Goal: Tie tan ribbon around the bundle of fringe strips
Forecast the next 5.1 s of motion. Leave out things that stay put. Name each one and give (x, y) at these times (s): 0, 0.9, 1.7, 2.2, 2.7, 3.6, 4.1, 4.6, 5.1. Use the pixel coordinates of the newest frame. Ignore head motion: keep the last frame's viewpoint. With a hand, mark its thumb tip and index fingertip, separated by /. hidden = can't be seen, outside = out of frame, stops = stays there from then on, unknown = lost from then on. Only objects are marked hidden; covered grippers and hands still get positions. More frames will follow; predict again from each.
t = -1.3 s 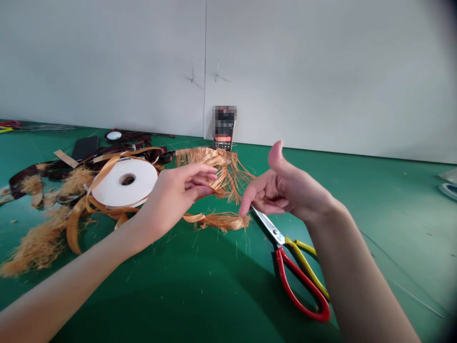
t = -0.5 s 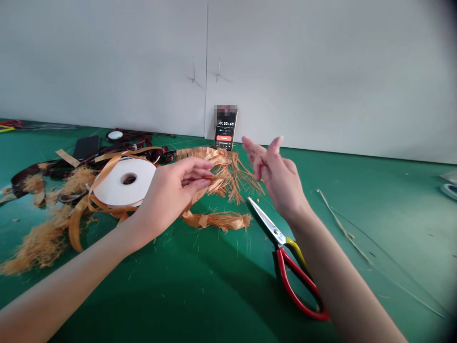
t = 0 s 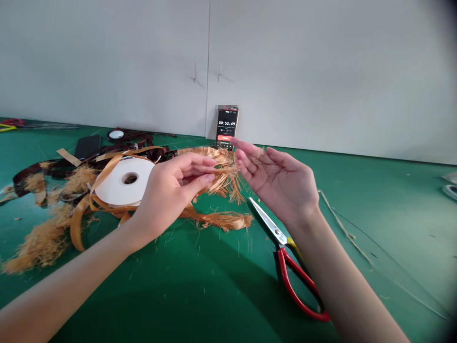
tan ribbon strip with frayed end: (216, 171) (217, 178) (219, 179) (215, 178) (209, 169) (206, 167) (203, 164) (200, 164) (200, 161)
left hand: (214, 176)/(216, 166) (217, 183)/(218, 172) (221, 179)/(220, 174) (216, 179)/(216, 174) (209, 168)/(208, 163) (206, 167)/(207, 164) (203, 165)/(205, 161) (200, 161)/(201, 158) (200, 158)/(200, 153)
right hand: (265, 148)/(249, 144) (268, 170)/(256, 123) (244, 173)/(240, 203) (253, 166)/(251, 160) (258, 145)/(245, 179) (301, 125)/(271, 176) (264, 146)/(232, 134) (279, 135)/(266, 186) (269, 139)/(219, 181)

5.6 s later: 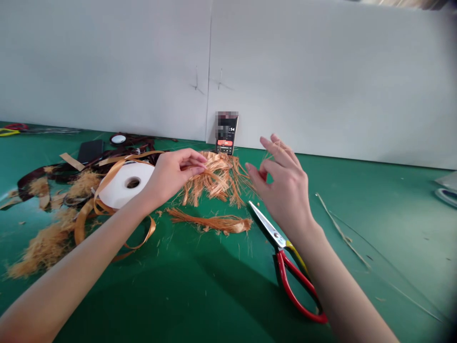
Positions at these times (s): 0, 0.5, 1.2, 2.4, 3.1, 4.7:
tan ribbon strip with frayed end: (205, 170) (204, 168) (206, 171) (208, 170) (206, 170) (218, 183)
left hand: (206, 169)/(206, 165) (205, 167)/(205, 163) (208, 173)/(208, 167) (209, 171)/(209, 165) (206, 169)/(208, 164) (207, 178)/(217, 179)
right hand: (252, 164)/(254, 183) (281, 143)/(235, 190) (251, 170)/(252, 155) (247, 172)/(251, 141) (276, 138)/(260, 180) (287, 142)/(285, 172)

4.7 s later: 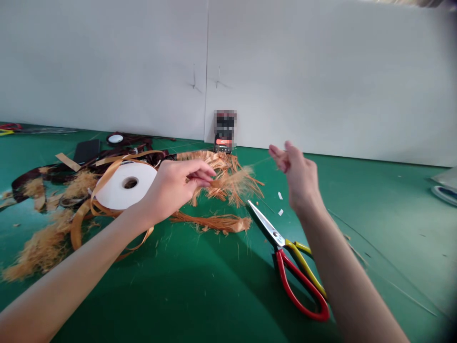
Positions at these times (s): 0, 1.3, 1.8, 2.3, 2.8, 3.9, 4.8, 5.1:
tan ribbon strip with frayed end: (216, 183) (216, 185) (221, 233) (229, 213) (220, 196) (225, 195) (224, 194) (225, 200)
small wad of tan thread: (281, 158) (265, 157) (251, 166) hidden hidden (250, 169) hidden hidden
left hand: (206, 178)/(216, 179) (209, 179)/(213, 176) (207, 213)/(235, 218) (213, 208)/(253, 182) (201, 195)/(232, 168) (222, 195)/(226, 189) (218, 192)/(232, 166) (218, 195)/(239, 177)
right hand: (286, 141)/(284, 170) (248, 174)/(260, 187) (242, 166)/(239, 183) (233, 172)/(220, 163) (238, 178)/(228, 170) (247, 167)/(246, 175) (239, 180)/(232, 158) (247, 177)/(241, 173)

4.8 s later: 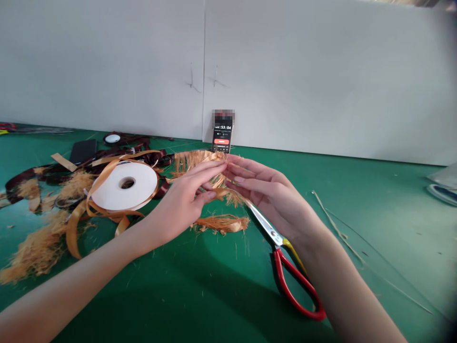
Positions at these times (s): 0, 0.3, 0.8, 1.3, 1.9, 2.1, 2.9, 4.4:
tan ribbon strip with frayed end: (221, 193) (222, 199) (222, 198) (222, 197) (207, 169) (213, 179) (220, 189) (219, 191)
small wad of tan thread: hidden hidden hidden (270, 155) (286, 173) (293, 181) (265, 168) (292, 153)
left hand: (214, 191)/(229, 165) (215, 194)/(235, 176) (215, 195)/(233, 175) (220, 195)/(225, 180) (203, 171)/(205, 160) (208, 180)/(210, 171) (211, 184)/(214, 175) (210, 192)/(215, 185)
right hand: (235, 179)/(228, 157) (243, 176)/(237, 172) (245, 171)/(251, 156) (263, 158)/(269, 157) (251, 202)/(256, 213) (288, 152)/(270, 163) (290, 132)/(252, 169) (287, 148)/(280, 136)

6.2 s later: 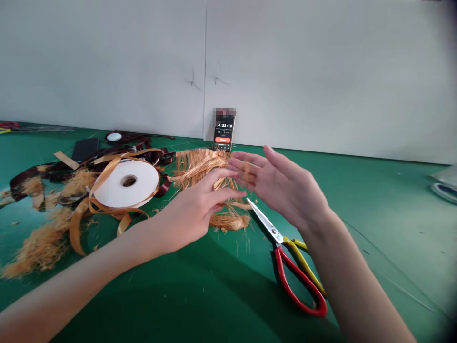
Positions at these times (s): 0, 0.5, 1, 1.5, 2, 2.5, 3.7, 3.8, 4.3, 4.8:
tan ribbon strip with frayed end: (234, 202) (195, 221) (147, 224) (210, 187) (219, 195) (222, 195) (221, 200) stops
small wad of tan thread: (247, 172) (190, 161) (145, 151) hidden hidden hidden hidden hidden hidden hidden
left hand: (214, 203)/(245, 197) (202, 188)/(223, 178) (153, 171)/(160, 172) (217, 179)/(215, 163) (227, 181)/(222, 175) (226, 194)/(227, 176) (230, 200)/(228, 191) (229, 193)/(226, 193) (230, 189)/(228, 183) (226, 179)/(222, 181)
right hand: (261, 145)/(233, 155) (252, 168)/(244, 173) (308, 147)/(307, 150) (248, 195)/(274, 147) (218, 196)/(237, 166) (223, 198)/(245, 173) (222, 198)/(232, 183) (221, 196)/(232, 183) (220, 197)/(235, 175) (220, 190)/(230, 176)

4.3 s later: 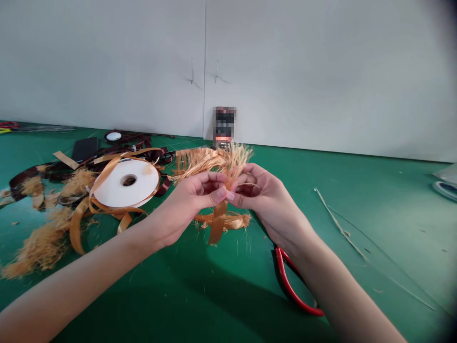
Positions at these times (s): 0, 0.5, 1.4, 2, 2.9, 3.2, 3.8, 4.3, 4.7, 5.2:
tan ribbon strip with frayed end: (223, 201) (220, 201) (213, 200) (215, 209) (234, 192) (231, 193) (228, 195) stops
left hand: (231, 188)/(229, 182) (227, 178)/(223, 180) (226, 181)/(216, 166) (231, 197)/(226, 176) (222, 203)/(229, 215) (224, 201)/(227, 214) (221, 197)/(229, 208) (221, 195)/(231, 207) (220, 196)/(230, 199) (222, 195)/(231, 205)
right hand: (221, 196)/(236, 174) (221, 189)/(231, 175) (254, 161)/(263, 153) (238, 192)/(235, 162) (261, 187)/(253, 174) (254, 190)/(238, 182) (248, 195)/(228, 195) (258, 192)/(245, 193) (250, 195)/(232, 196) (251, 197)/(238, 201)

